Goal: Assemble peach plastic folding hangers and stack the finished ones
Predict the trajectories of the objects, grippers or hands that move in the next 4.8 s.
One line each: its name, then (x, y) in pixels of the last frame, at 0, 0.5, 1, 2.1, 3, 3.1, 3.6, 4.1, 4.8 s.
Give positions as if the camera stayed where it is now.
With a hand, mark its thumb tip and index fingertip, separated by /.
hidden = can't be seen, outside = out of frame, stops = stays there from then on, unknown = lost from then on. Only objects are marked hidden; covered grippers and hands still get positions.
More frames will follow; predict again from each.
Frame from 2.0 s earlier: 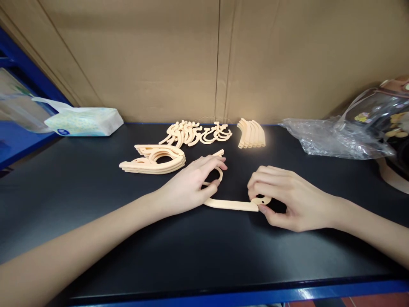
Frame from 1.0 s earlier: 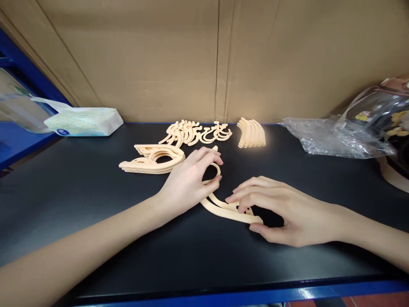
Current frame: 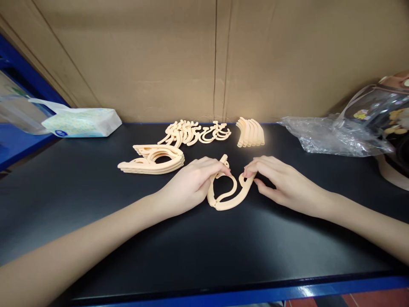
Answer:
peach plastic folding hanger: (228, 187) (237, 190) (239, 192) (230, 178) (156, 148) (153, 149) (155, 153) stops
left hand: (213, 174)/(230, 178) (217, 186)/(237, 181) (225, 202)/(240, 176) (231, 199)/(234, 157) (151, 157)/(157, 135) (146, 160)/(153, 136) (148, 161)/(157, 140) stops
right hand: (259, 181)/(248, 181) (255, 179)/(253, 177) (255, 185)/(246, 185) (252, 175)/(252, 178) (253, 188)/(241, 164) stops

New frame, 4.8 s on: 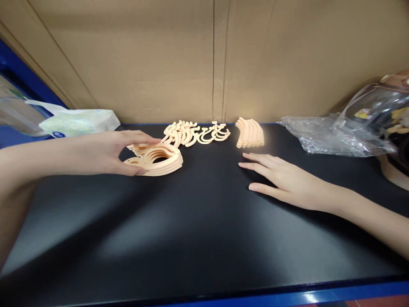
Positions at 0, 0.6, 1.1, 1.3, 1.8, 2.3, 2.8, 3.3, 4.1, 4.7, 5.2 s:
left hand: (147, 162)/(157, 141) (134, 166)/(149, 136) (136, 167)/(148, 137) (135, 168)/(148, 137) (136, 168)/(148, 137) (134, 167)/(145, 136) (135, 166)/(147, 137) (135, 167)/(147, 138) (135, 168)/(147, 140) (135, 169)/(149, 134) (217, 188)/(226, 165)

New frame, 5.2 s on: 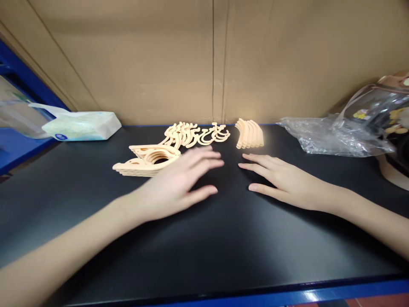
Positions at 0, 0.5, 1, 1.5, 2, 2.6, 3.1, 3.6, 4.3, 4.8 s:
left hand: (216, 189)/(225, 165) (196, 178)/(202, 132) (157, 174)/(168, 133) (159, 171)/(172, 136) (160, 170)/(171, 136) (160, 170)/(171, 137) (205, 179)/(210, 143) (221, 200)/(222, 168) unknown
right hand: (252, 190)/(240, 166) (252, 190)/(239, 166) (252, 190)/(240, 167) (252, 190)/(240, 167) (252, 189)/(239, 167) (252, 190)/(240, 167) (252, 189)/(239, 166) (251, 189)/(239, 166) (253, 126)/(261, 122) (255, 129)/(259, 124)

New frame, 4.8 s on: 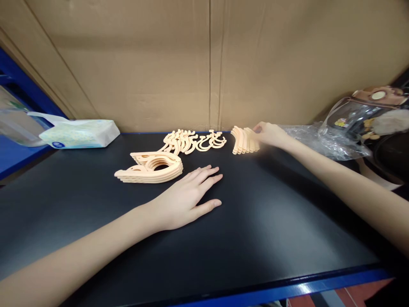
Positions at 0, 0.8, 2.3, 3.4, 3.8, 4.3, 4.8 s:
pair of long curved peach hanger arms: (255, 138) (230, 183) (228, 198) (234, 201) stops
left hand: (219, 203)/(223, 179) (221, 193)/(221, 172) (217, 203)/(217, 199) (208, 184)/(213, 173) stops
right hand: (250, 136)/(253, 132) (234, 187)/(234, 185) (228, 207)/(228, 199) (224, 153)/(222, 152) (217, 138)/(219, 140) stops

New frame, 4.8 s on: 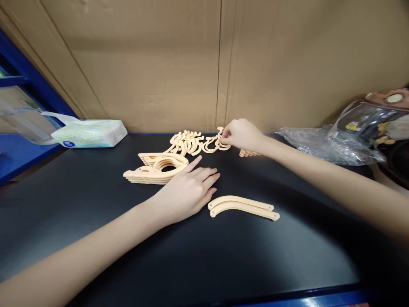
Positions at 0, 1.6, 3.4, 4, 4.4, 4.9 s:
peach plastic hanger hook: (221, 139) (256, 178) stops
pair of small notched peach hanger tips: (173, 145) (173, 145) hidden (177, 143) (179, 143) (186, 129)
right hand: (223, 139)/(226, 144) (262, 186)/(265, 190) stops

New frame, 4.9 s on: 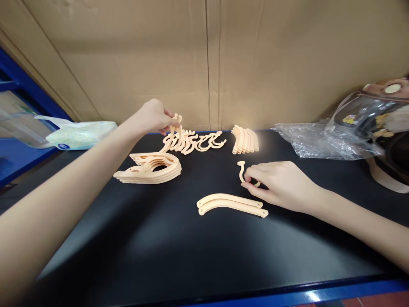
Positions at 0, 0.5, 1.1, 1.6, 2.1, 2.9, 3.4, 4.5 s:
pair of small notched peach hanger tips: (174, 129) (211, 170) (214, 170) (213, 174) (218, 172) stops
left hand: (179, 126)/(175, 128) (224, 164)/(215, 162) (224, 170)/(219, 163) (229, 173)/(224, 170) (215, 176)/(210, 176) (207, 178)/(209, 183) (207, 176)/(209, 180) (220, 194)/(219, 189)
right hand: (248, 181)/(252, 186) (251, 178)/(254, 183) (250, 179)/(253, 183) (250, 181)/(253, 185) (243, 184)/(236, 175) (236, 192)/(225, 175) (240, 185)/(227, 172) (249, 170)/(237, 169)

